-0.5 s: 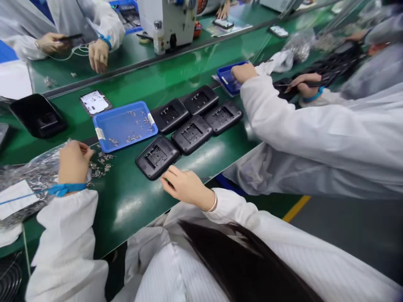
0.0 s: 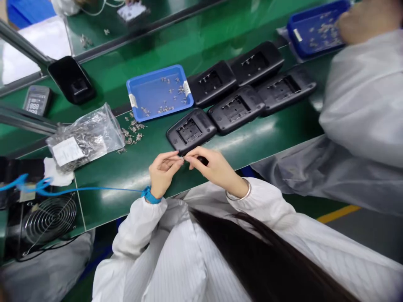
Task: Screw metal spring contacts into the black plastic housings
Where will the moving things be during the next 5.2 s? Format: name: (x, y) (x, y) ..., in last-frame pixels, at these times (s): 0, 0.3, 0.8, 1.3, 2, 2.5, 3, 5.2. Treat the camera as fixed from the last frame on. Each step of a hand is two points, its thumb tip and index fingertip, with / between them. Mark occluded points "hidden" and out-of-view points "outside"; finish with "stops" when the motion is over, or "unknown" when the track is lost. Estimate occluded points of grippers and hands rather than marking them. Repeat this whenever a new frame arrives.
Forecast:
black plastic housing: (191, 131) (191, 131) (191, 141) (182, 173) (181, 172) (183, 172) (183, 172) hidden
black-handled screwdriver: (203, 160) (196, 163) (197, 182) (197, 201) (196, 199) (198, 198) (195, 165) hidden
small metal spring contact: (184, 158) (182, 159) (176, 162) (180, 169) (179, 165) hidden hidden hidden
left hand: (184, 161)/(178, 154) (183, 162)/(181, 159) (175, 163)/(174, 163) (180, 168)/(178, 169) (176, 165)/(175, 164) (179, 163)/(181, 148) (182, 166)/(181, 146) unknown
right hand: (185, 158)/(185, 160) (187, 160)/(187, 160) (190, 161)/(191, 151) (185, 195)/(177, 184) (184, 194)/(177, 185) (188, 191)/(182, 185) (211, 140)/(187, 155) (318, 121)/(297, 134)

